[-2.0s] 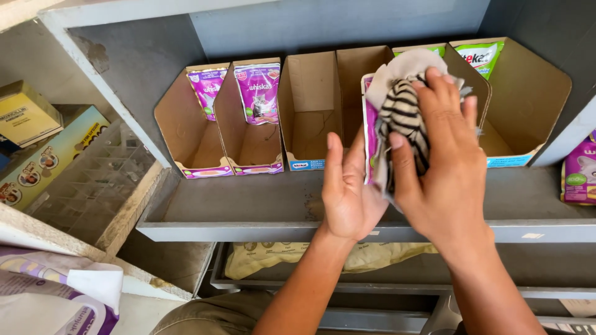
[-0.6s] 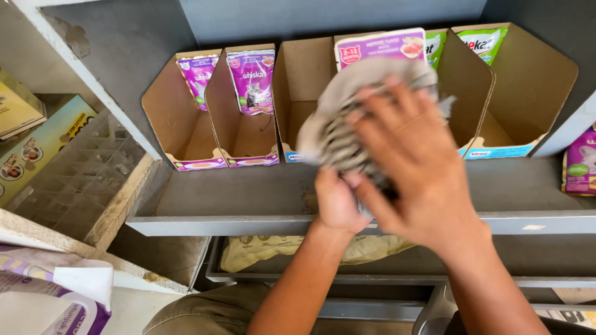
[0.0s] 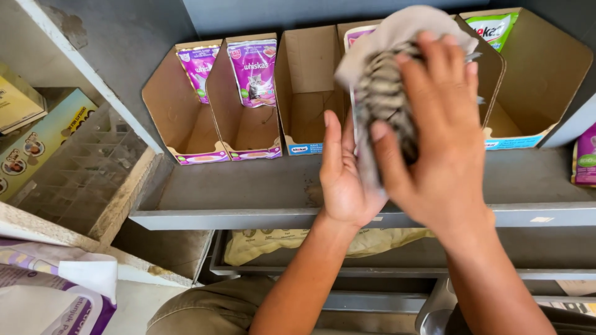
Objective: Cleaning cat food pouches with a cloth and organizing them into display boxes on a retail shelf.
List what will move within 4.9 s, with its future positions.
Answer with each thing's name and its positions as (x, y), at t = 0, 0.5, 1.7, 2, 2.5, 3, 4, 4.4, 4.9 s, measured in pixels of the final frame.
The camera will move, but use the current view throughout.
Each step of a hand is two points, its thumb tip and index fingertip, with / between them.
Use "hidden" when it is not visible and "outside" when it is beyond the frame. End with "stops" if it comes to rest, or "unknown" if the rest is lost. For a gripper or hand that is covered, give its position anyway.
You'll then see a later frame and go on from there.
striped grey cloth: (396, 93) (387, 99) (374, 116) (388, 102) (412, 98) (373, 124) (376, 147) (391, 152) (422, 160)
purple Whiskas Junior kitten pouch: (368, 74) (412, 65) (407, 68) (401, 70) (403, 74) (404, 76) (376, 79) (355, 84) (346, 83)
left hand: (329, 117)/(381, 90) (331, 127)/(372, 102) (344, 136)/(382, 113) (331, 122)/(385, 93) (327, 122)/(398, 100) (333, 132)/(367, 98) (312, 123)/(353, 136) (308, 126)/(355, 91) (322, 112)/(360, 106)
right hand: (373, 127)/(398, 62) (381, 144)/(381, 76) (361, 162)/(365, 89) (369, 147)/(393, 68) (387, 126)/(421, 51) (369, 165)/(363, 90) (375, 179)/(365, 113) (391, 181)/(393, 116) (429, 198)/(443, 126)

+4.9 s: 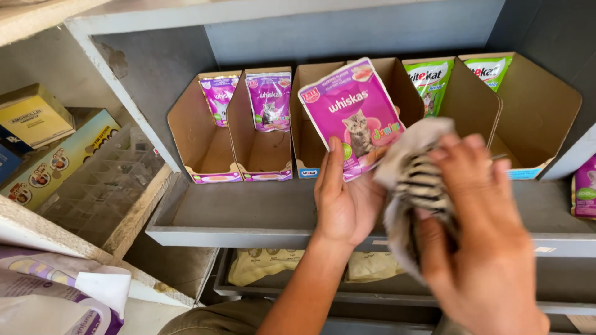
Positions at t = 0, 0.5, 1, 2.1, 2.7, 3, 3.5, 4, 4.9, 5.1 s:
striped grey cloth: (419, 186) (380, 177) (391, 178) (382, 188) (383, 187) (485, 165) (374, 159) (417, 127) (388, 142) (368, 155)
purple Whiskas Junior kitten pouch: (353, 118) (355, 111) (356, 112) (362, 115) (363, 112) (366, 118) (399, 125) (392, 144) (399, 133) (398, 124)
left hand: (331, 142)/(365, 137) (337, 145)/(381, 122) (339, 142)/(375, 118) (337, 141)/(389, 111) (339, 139)/(395, 111) (344, 143)/(365, 122) (318, 161)/(367, 138) (317, 157)/(394, 117) (315, 157)/(397, 139) (318, 159)/(367, 138)
right hand: (425, 220)/(436, 158) (386, 212)/(388, 153) (398, 211)/(396, 155) (390, 238)/(374, 177) (389, 235)/(374, 176) (486, 176)/(514, 109) (364, 197)/(363, 142) (405, 153)/(417, 100) (386, 183)/(383, 125) (363, 199)/(356, 141)

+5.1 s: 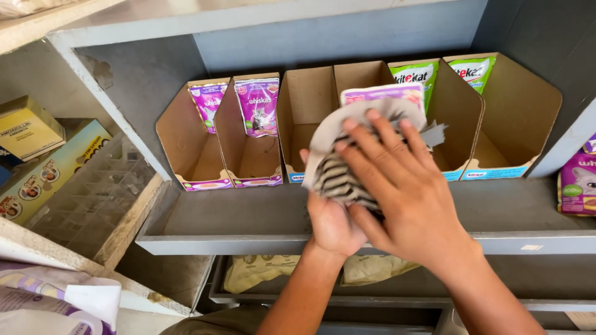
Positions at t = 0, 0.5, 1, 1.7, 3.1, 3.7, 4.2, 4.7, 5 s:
striped grey cloth: (354, 158) (384, 145) (401, 168) (490, 140) (387, 159) (367, 170) (371, 174) (366, 176) (360, 182)
purple Whiskas Junior kitten pouch: (384, 126) (373, 149) (378, 125) (361, 137) (368, 149) (374, 136) (365, 137) (367, 136) (368, 130)
left hand: (305, 163)/(353, 140) (301, 156)/(378, 130) (304, 164)/(382, 118) (342, 154)/(362, 133) (321, 159)/(380, 137) (309, 159)/(369, 131) (303, 157)/(361, 126) (312, 151)/(374, 137) (305, 151)/(375, 137)
right hand: (350, 202)/(341, 144) (373, 178)/(376, 121) (378, 185)/(385, 152) (518, 152)/(564, 101) (379, 197)/(395, 120) (364, 212)/(359, 140) (375, 210)/(370, 139) (359, 216)/(361, 143) (365, 224)/(346, 158)

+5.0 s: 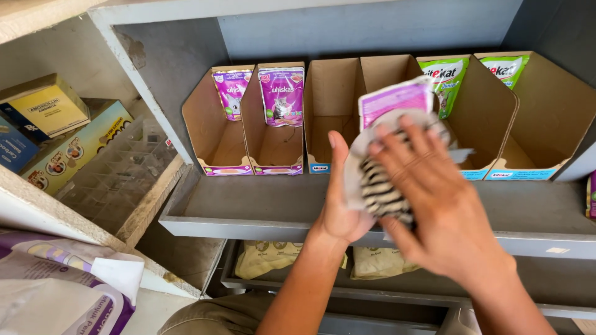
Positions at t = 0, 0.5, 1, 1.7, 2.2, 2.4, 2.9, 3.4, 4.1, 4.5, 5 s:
striped grey cloth: (386, 172) (383, 182) (375, 197) (405, 174) (396, 162) (388, 160) (409, 157) (467, 166) (386, 190) (324, 177) (297, 189)
purple Whiskas Junior kitten pouch: (396, 121) (355, 122) (362, 119) (371, 124) (400, 127) (399, 126) (393, 124) (410, 145) (271, 54) (270, 87) (276, 79)
left hand: (330, 140)/(402, 128) (330, 136)/(373, 100) (330, 129)/(387, 100) (346, 132)/(387, 108) (341, 153)/(400, 126) (344, 152)/(425, 125) (340, 148)/(409, 126) (382, 130)/(360, 66) (257, 50)/(246, 22) (254, 69)/(263, 55) (268, 69)/(276, 45)
right hand: (387, 215)/(375, 147) (385, 225)/(380, 162) (379, 242)/(365, 176) (415, 215)/(401, 150) (390, 197)/(393, 128) (384, 207)/(378, 129) (382, 185)/(413, 104) (433, 165)/(428, 154) (372, 198)/(378, 180) (325, 196)/(311, 136) (304, 203)/(295, 157)

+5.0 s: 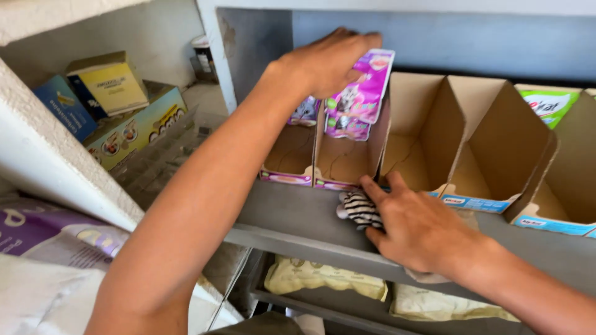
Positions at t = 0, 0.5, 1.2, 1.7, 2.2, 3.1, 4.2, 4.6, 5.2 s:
striped grey cloth: (368, 212) (372, 211) (373, 210) (365, 209) (370, 211) (372, 211) (327, 210) (317, 210) (321, 196)
purple Whiskas Junior kitten pouch: (361, 88) (360, 103) (356, 111) (351, 109) (353, 107) (354, 105) (371, 106) stops
left hand: (355, 77)/(370, 52) (354, 89)/(366, 73) (357, 158)/(352, 146) (357, 137)/(354, 133) (357, 155)/(358, 130) (357, 158)/(358, 147) outside outside outside
right hand: (375, 230)/(369, 176) (379, 227)/(376, 177) (380, 226)/(378, 176) (370, 231)/(372, 183) (376, 230)/(375, 179) (378, 231)/(376, 178) (350, 264)/(347, 250) (382, 281)/(381, 271) (402, 257)/(396, 259)

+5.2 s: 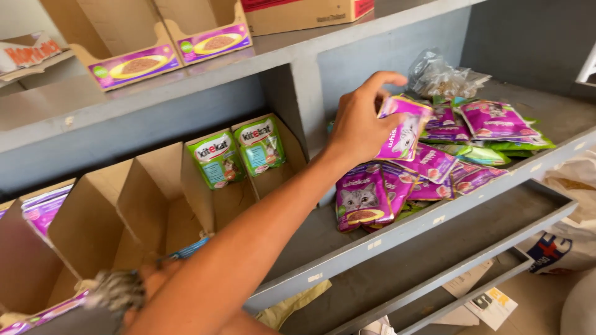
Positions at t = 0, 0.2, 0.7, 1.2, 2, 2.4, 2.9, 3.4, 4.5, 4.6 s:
striped grey cloth: (114, 296) (148, 228) (280, 244) (227, 251) (134, 276) (134, 268) (141, 257) (140, 248) (126, 274) (135, 262)
gold-edged purple Whiskas pouch: (400, 128) (384, 120) (162, 233) (153, 233) (123, 231) (122, 237) (142, 241) (130, 260) (118, 242) (120, 241)
left hand: (403, 118)/(405, 82) (392, 104)/(406, 51) (185, 200)/(179, 142) (145, 241)/(181, 221) (90, 258)/(157, 225) (81, 269)/(141, 229) (92, 267)/(152, 225) (99, 265)/(168, 218) (85, 267)/(131, 238) (87, 268)/(144, 231)
right hand: (231, 297)/(230, 301) (232, 269)/(229, 282) (304, 198)/(275, 167) (204, 248)/(216, 218) (130, 334)/(122, 267) (143, 294)/(115, 246) (139, 288)/(133, 243) (148, 267)/(129, 231) (130, 312)/(104, 264) (142, 286)/(126, 241)

